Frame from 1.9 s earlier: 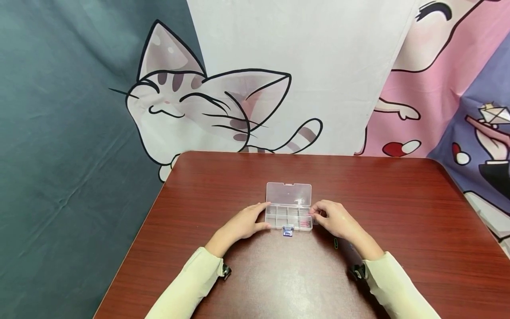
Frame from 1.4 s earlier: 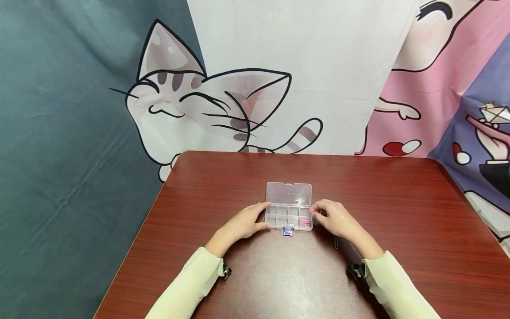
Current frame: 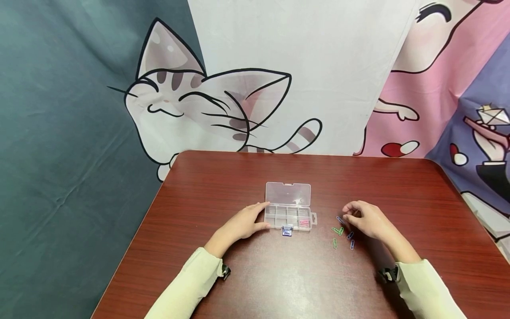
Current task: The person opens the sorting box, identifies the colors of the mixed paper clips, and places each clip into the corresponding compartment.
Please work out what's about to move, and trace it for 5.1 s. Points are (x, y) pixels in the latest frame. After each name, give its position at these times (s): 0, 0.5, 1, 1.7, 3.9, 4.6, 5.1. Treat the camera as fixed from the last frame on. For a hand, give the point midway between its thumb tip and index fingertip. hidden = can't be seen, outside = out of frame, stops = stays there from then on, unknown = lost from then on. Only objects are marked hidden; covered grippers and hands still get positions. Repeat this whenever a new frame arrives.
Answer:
blue paper clip: (340, 219) (340, 219) (341, 221) (337, 216) (306, 215) stops
right hand: (345, 216) (343, 223) (343, 224) (344, 220) (312, 217) (317, 214) (331, 213)

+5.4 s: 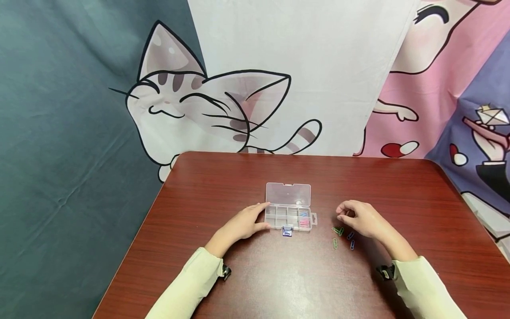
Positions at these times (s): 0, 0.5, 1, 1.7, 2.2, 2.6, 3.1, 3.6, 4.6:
blue paper clip: (351, 236) (351, 236) (351, 236) (348, 233) (343, 225) (334, 219) (325, 215) (326, 223) (327, 222)
right hand: (340, 217) (349, 226) (353, 232) (354, 237) (350, 228) (340, 220) (329, 214) (326, 212) (329, 224)

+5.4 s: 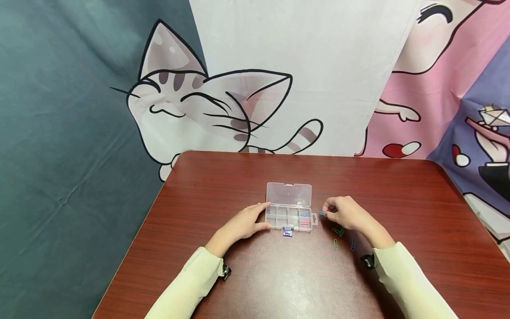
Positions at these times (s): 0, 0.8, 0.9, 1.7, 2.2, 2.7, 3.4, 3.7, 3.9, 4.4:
blue paper clip: (322, 213) (308, 210) (307, 211) hidden hidden hidden hidden hidden hidden hidden
right hand: (326, 215) (314, 210) (313, 210) (329, 215) (344, 229) (353, 243) (354, 246) (354, 246) (354, 246) (355, 241)

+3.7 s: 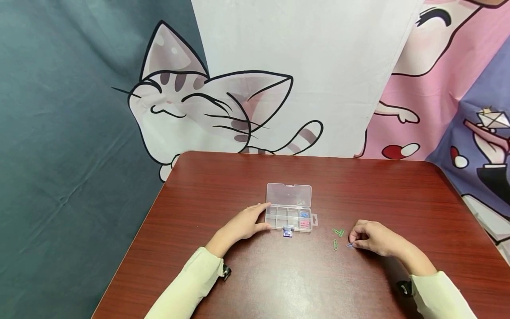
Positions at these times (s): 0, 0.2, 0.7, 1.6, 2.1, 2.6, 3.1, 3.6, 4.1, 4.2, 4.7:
blue paper clip: (350, 245) (350, 245) (349, 240) (328, 216) (316, 211) (306, 211) hidden hidden hidden hidden hidden
right hand: (354, 246) (354, 246) (355, 242) (333, 219) (320, 212) (311, 210) (315, 209) (333, 221) (342, 231) stops

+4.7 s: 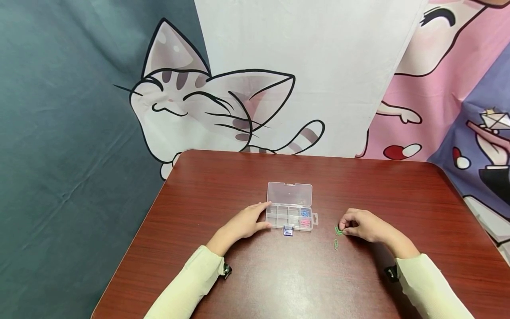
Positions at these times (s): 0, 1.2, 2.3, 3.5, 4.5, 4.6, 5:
green paper clip: (340, 231) (329, 222) (304, 214) (294, 222) stops
right hand: (343, 233) (336, 224) (311, 217) (301, 214) (334, 222) (335, 224) (337, 227)

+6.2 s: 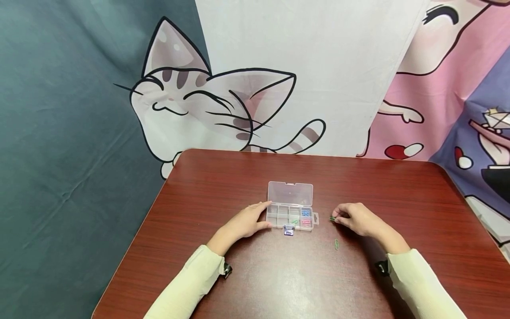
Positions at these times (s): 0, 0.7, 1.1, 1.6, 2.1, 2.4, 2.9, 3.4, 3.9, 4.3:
green paper clip: (333, 219) (323, 214) (313, 214) (300, 217) (296, 222) hidden hidden hidden hidden hidden
right hand: (336, 221) (328, 217) (317, 215) (303, 215) (305, 212) (316, 217) (331, 228) (336, 240) stops

